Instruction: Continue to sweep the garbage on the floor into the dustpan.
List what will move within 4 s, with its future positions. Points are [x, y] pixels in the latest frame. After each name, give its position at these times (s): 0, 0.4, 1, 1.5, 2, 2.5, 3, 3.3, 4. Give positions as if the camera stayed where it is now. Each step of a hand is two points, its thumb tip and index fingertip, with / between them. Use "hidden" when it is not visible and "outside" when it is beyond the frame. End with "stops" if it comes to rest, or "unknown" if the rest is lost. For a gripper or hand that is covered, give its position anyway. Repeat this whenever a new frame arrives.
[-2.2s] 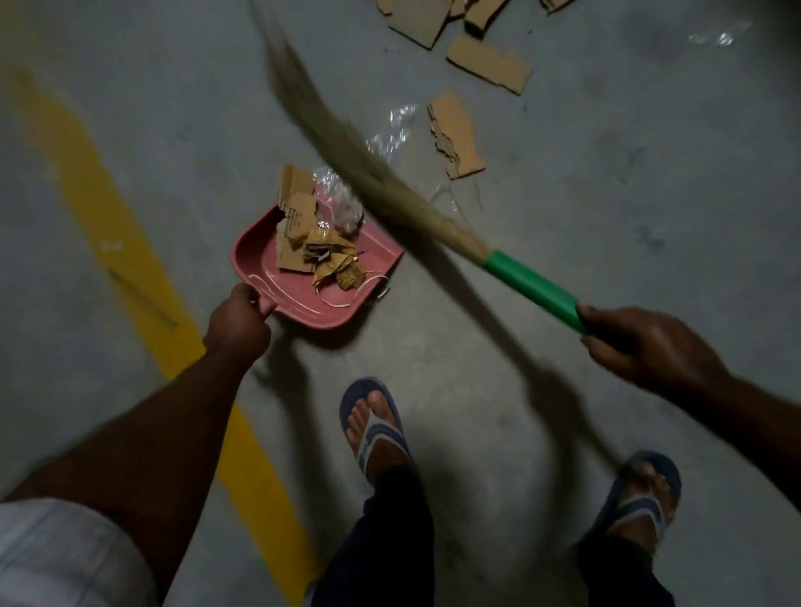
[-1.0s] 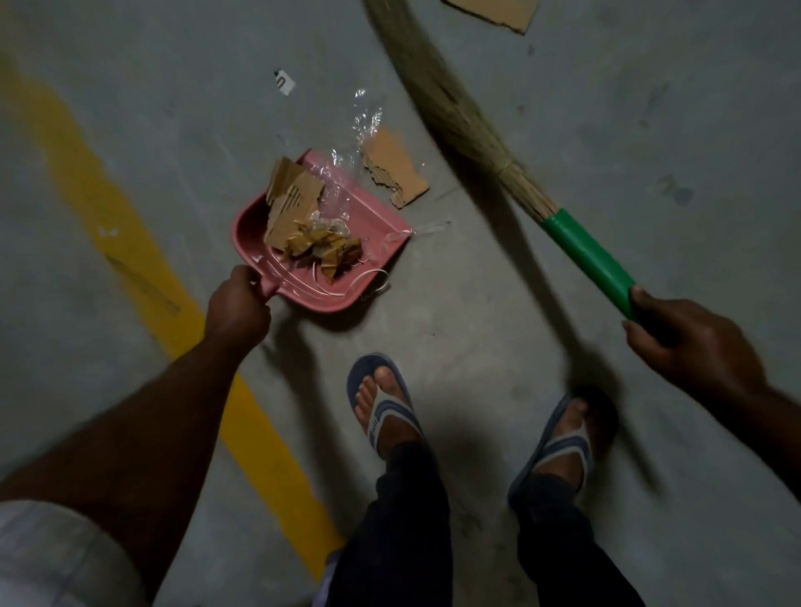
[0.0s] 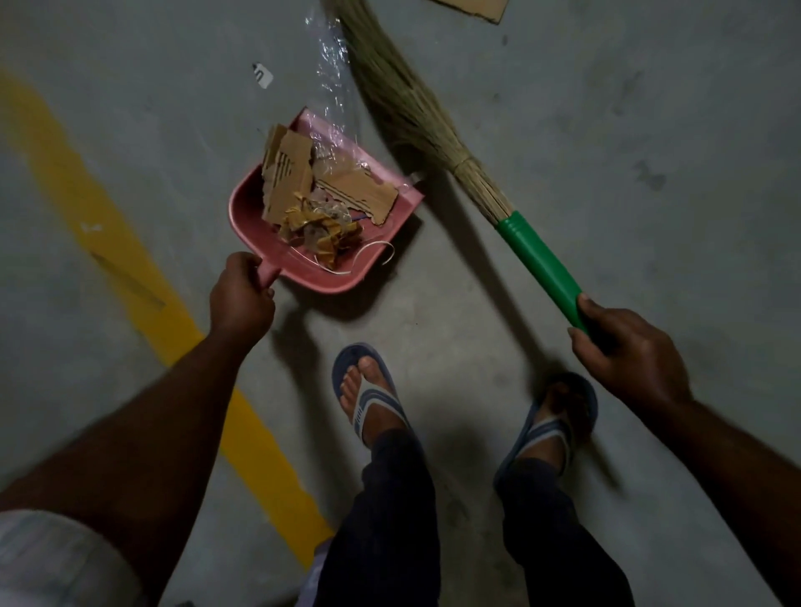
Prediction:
grass broom with green handle: [503, 220] [535, 227] hidden hidden hidden hidden hidden hidden hidden
torn cardboard piece: [359, 194] [372, 189] outside hidden hidden hidden hidden hidden hidden
clear plastic wrapper: [332, 88] [340, 64] hidden hidden hidden hidden hidden hidden hidden
crumpled brown tape: [320, 228] [328, 235] [339, 22] hidden hidden hidden hidden hidden hidden
left hand: [267, 291]/[256, 266] [261, 312]/[251, 284] unknown
right hand: [576, 334]/[584, 298] [602, 365]/[614, 322] unknown

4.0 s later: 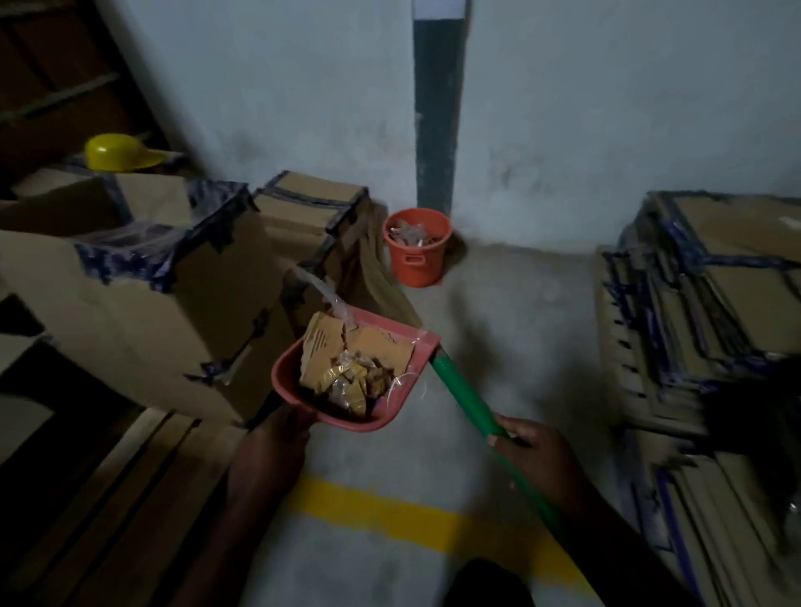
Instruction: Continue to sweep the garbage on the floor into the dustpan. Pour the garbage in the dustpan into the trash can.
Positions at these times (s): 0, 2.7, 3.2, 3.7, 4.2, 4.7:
grass broom with green handle: [441, 358] [438, 187] [431, 167] [423, 184] [449, 232] [443, 310]
pink plastic dustpan: [353, 369] hidden [406, 175] [423, 203] [475, 250] [475, 338]
clear plastic wrapper: [325, 294] hidden hidden [434, 163] hidden hidden
crumpled brown tape: [353, 380] [432, 203] [432, 203] [432, 203] hidden hidden
right hand: [489, 440]/[493, 417] [466, 189]/[464, 191] [465, 169]/[460, 171] [455, 174]/[444, 178] [464, 212]/[450, 218] [438, 277]/[422, 291]

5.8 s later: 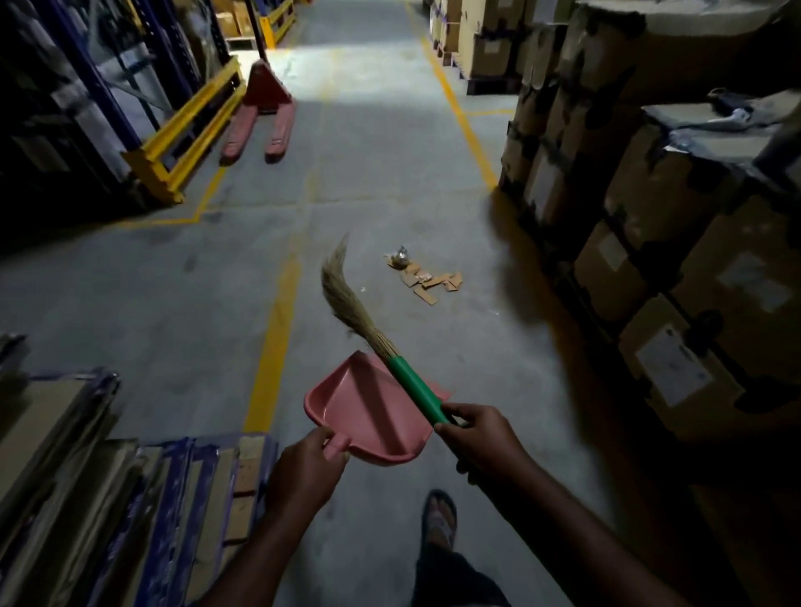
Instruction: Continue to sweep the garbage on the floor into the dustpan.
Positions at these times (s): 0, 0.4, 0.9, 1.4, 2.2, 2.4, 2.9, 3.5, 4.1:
grass broom with green handle: [394, 362] [374, 273] [374, 251] [393, 315] [440, 323] [440, 308] [459, 300] [457, 307] [451, 288]
pink plastic dustpan: [372, 409] [372, 313] [382, 276] [407, 328] [409, 331] [407, 322] [414, 295] [411, 290] [399, 290]
left hand: [349, 448]/[338, 436] [357, 332]/[350, 326] [369, 283]/[369, 286] [395, 338]/[391, 333] [394, 336]/[392, 335] [394, 330]/[393, 328] [402, 310]/[398, 305] [397, 304]/[391, 302] [386, 303]/[379, 301]
right hand: [437, 428]/[440, 406] [408, 303]/[410, 296] [404, 259]/[403, 259] [422, 315]/[420, 314] [470, 330]/[463, 317] [464, 317]/[461, 310] [466, 320]/[471, 318] [457, 324]/[465, 326] [452, 300]/[460, 301]

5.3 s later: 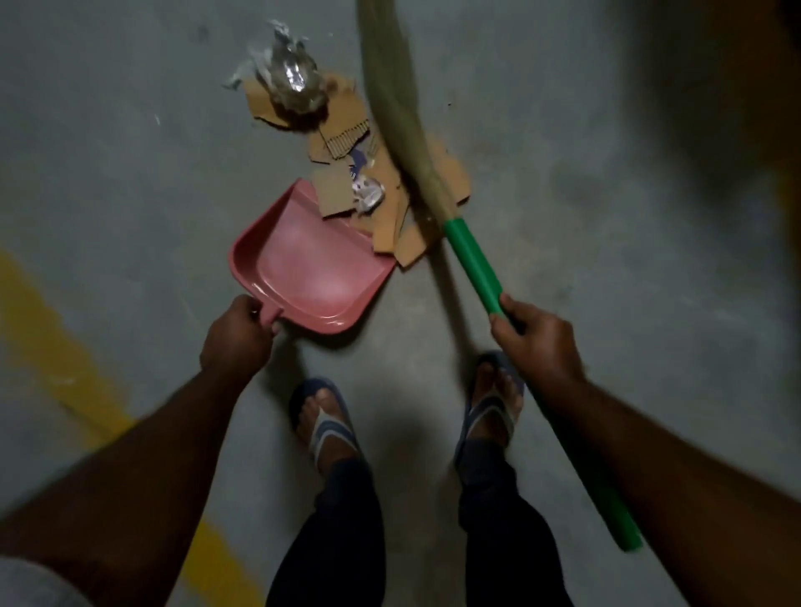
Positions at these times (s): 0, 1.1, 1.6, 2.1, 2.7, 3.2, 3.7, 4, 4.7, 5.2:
grass broom with green handle: [454, 228] [534, 341] [472, 398] [532, 378] [419, 343] [453, 392] [350, 251] [383, 262] [412, 331] [393, 341]
pink plastic dustpan: [312, 260] [333, 280] [352, 335] [350, 339] [305, 302] [305, 307] [257, 375] [250, 382] [248, 358] [248, 351]
rectangular cardboard strip: [418, 238] [442, 301] [422, 296] [383, 302] [342, 269] [340, 283] [289, 343] [283, 351] [282, 326] [282, 317]
pile of cardboard scraps: [376, 188] [332, 256] [343, 306] [341, 321] [304, 292] [306, 299] [263, 373] [257, 381] [260, 351] [260, 341]
dark blue tag: [359, 159] [365, 189] [377, 199] [313, 196] [313, 196] [296, 236] [274, 238] [272, 266] [268, 329] [276, 316]
crumpled shiny plastic ball: [294, 75] [294, 75] [294, 75] [294, 75] [294, 75] [278, 105] [274, 99] stops
left hand: [278, 326]/[261, 313] [272, 321]/[265, 307] [293, 389]/[286, 377] [298, 396]/[286, 391] [254, 364]/[238, 352] [251, 363]/[239, 360] [216, 448]/[206, 444] [212, 459]/[204, 454] [214, 429]/[201, 422] [216, 420]/[201, 410]
right hand: [494, 320]/[503, 299] [555, 474]/[576, 449] [496, 520]/[509, 493] [548, 509]/[561, 483] [439, 446]/[452, 421] [470, 533]/[490, 508] [445, 330]/[442, 299] [486, 330]/[470, 297] [504, 413]/[505, 380] [474, 417]/[473, 389]

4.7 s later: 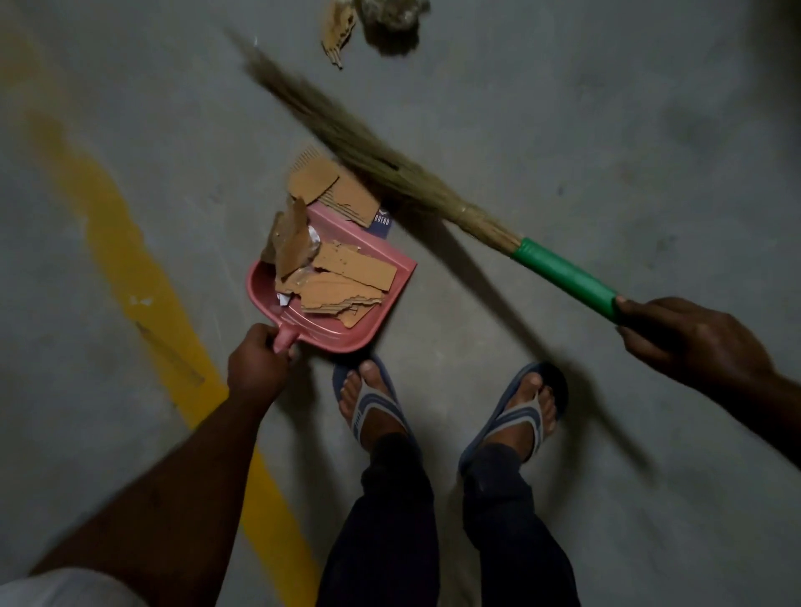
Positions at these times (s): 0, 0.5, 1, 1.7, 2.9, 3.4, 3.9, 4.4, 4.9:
grass broom with green handle: [518, 249] [487, 268] [485, 244] [416, 262] [396, 219] hidden hidden hidden hidden
pink plastic dustpan: [330, 282] [331, 274] [329, 285] [288, 286] [294, 257] hidden hidden hidden hidden
rectangular cardboard strip: [355, 265] [355, 256] [370, 285] [338, 289] [361, 266] hidden hidden hidden hidden
pile of cardboard scraps: [332, 288] [332, 279] [315, 263] [286, 278] [293, 260] hidden hidden hidden hidden
dark blue tag: [379, 221] [377, 221] [358, 271] [315, 310] hidden hidden hidden hidden hidden
left hand: [293, 349]/[280, 341] [296, 340]/[281, 330] [291, 352]/[282, 344] [259, 357]/[247, 353] [253, 339]/[242, 331] unknown
right hand: [632, 331]/[625, 303] [579, 350]/[578, 320] [578, 342]/[578, 311] [518, 320]/[509, 293] [484, 343]/[488, 305] unknown

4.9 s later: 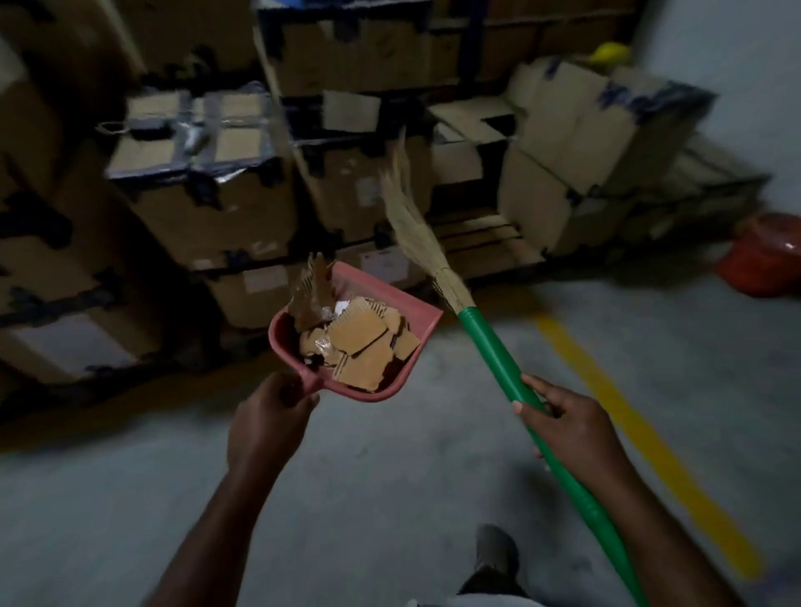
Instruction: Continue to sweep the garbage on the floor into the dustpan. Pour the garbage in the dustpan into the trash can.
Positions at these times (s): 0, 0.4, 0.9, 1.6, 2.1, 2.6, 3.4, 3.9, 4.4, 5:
grass broom with green handle: [469, 313] [683, 306] outside outside outside outside outside outside outside outside
pink plastic dustpan: [354, 334] [557, 289] [707, 260] [800, 192] outside outside outside outside outside outside
pile of cardboard scraps: [357, 335] [512, 308] [633, 296] [727, 253] [794, 231] outside [780, 232] outside stops
left hand: [318, 392]/[303, 381] [517, 329]/[503, 314] [663, 285]/[653, 273] [755, 205]/[749, 197] outside outside outside unknown
right hand: [516, 409]/[521, 375] [710, 403]/[724, 375] outside outside outside outside outside outside outside outside

